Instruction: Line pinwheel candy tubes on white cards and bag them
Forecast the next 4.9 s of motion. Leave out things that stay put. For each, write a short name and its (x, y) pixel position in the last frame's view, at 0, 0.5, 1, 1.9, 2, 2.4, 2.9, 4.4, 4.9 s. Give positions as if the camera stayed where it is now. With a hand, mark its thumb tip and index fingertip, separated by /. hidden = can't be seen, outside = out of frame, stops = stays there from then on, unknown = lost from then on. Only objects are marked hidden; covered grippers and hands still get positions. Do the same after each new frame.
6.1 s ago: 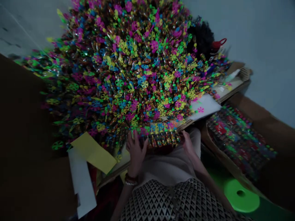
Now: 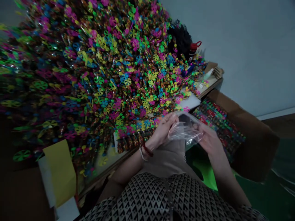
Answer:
row of pinwheel candy tubes: (137, 136) (137, 136) (137, 136) (137, 136) (137, 136) (137, 136) (137, 136) (137, 136) (127, 153)
white slotted card: (136, 131) (136, 131) (136, 131) (136, 131) (136, 131) (136, 131) (136, 131) (136, 131) (120, 148)
clear plastic bag: (185, 131) (171, 147) (157, 151) (153, 162) (153, 164) (152, 170) (155, 157) (150, 159) (139, 156)
left hand: (178, 115)/(177, 124) (171, 159)/(170, 163) (146, 157)/(147, 164) (140, 169)/(144, 171) (140, 169)/(145, 170) (141, 172)/(143, 175) (143, 168)/(148, 168) (139, 176)/(145, 173) (126, 168)/(131, 173)
right hand: (200, 126)/(201, 129) (178, 131)/(178, 134) (161, 139)/(165, 141) (165, 148)/(161, 150) (168, 164)/(161, 155) (164, 165)/(164, 167) (156, 143)/(157, 146) (148, 141)/(148, 145) (137, 141)/(139, 143)

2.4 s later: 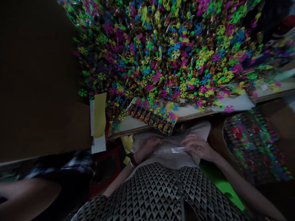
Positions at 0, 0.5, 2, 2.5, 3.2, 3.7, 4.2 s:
row of pinwheel candy tubes: (153, 115) (153, 115) (153, 115) (148, 123) (147, 121) (141, 115) (148, 101)
white slotted card: (151, 110) (151, 110) (151, 110) (143, 117) (142, 115) (130, 102) (141, 48)
clear plastic bag: (171, 147) (175, 139) (171, 137) (162, 130) (157, 126) (148, 120) (147, 95)
left hand: (160, 144)/(160, 148) (160, 142)/(164, 145) (156, 147)/(161, 147) (148, 134)/(150, 141) (137, 127)/(140, 131) (131, 124)/(134, 128) (100, 58)/(114, 71)
right hand: (186, 149)/(185, 151) (182, 126)/(180, 130) (176, 121)/(173, 125) (164, 117)/(164, 119) (157, 113)/(158, 115) (152, 106)/(156, 110) (163, 51)/(161, 64)

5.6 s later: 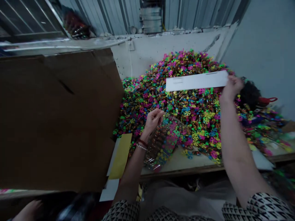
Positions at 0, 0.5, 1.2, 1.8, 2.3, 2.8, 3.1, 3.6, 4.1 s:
row of pinwheel candy tubes: (161, 144) (165, 144) (171, 147) (188, 161) (196, 163) (195, 161) (196, 163) (193, 164) (190, 159)
white slotted card: (197, 81) (177, 97) stops
clear plastic bag: (162, 141) (166, 140) (175, 143) (197, 165) (203, 164) (200, 163) (201, 163) (198, 165) (197, 160)
left hand: (164, 111)/(163, 117) (169, 113)/(166, 116) (166, 157)/(163, 145) (183, 171)/(189, 165) (220, 156)/(220, 149) (223, 154)/(220, 154) (224, 151)/(221, 153) (222, 151)/(218, 153) (215, 139)/(214, 141)
right hand: (229, 79)/(226, 75) (166, 122)/(166, 112) (188, 124)/(188, 126) (236, 179)/(232, 178) (229, 168)/(227, 170) (234, 171)/(231, 169) (226, 158)/(226, 155) (233, 159)/(230, 160) outside

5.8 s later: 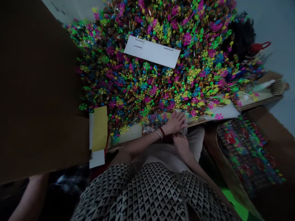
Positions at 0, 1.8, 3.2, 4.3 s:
row of pinwheel candy tubes: (160, 124) (150, 130) (151, 128) (152, 128)
clear plastic bag: (163, 125) (149, 130) (150, 127) (152, 127)

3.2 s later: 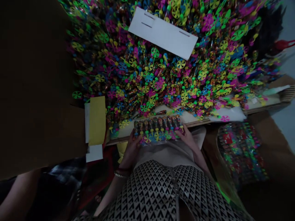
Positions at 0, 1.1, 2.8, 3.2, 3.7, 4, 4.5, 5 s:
row of pinwheel candy tubes: (158, 130) (160, 130) (142, 125) stops
clear plastic bag: (158, 130) (161, 130) (140, 125) stops
yellow-backed sheet of red labels: (97, 120) (97, 120) (96, 118) (89, 114) (145, 115) (169, 103) (176, 117) (168, 106)
left hand: (142, 135)/(135, 128) (142, 136)/(136, 128) (103, 120)/(88, 118) (89, 126)/(93, 124) (137, 119)/(141, 119) (162, 119)/(161, 118) (172, 117)/(173, 116) (170, 121)/(175, 118)
right hand: (179, 131)/(179, 123) (186, 142)/(181, 146) (175, 123)/(177, 117) (142, 126)/(141, 123) (150, 106)/(156, 93) (173, 98)/(180, 83) (177, 124)/(170, 116) (179, 122)/(170, 115)

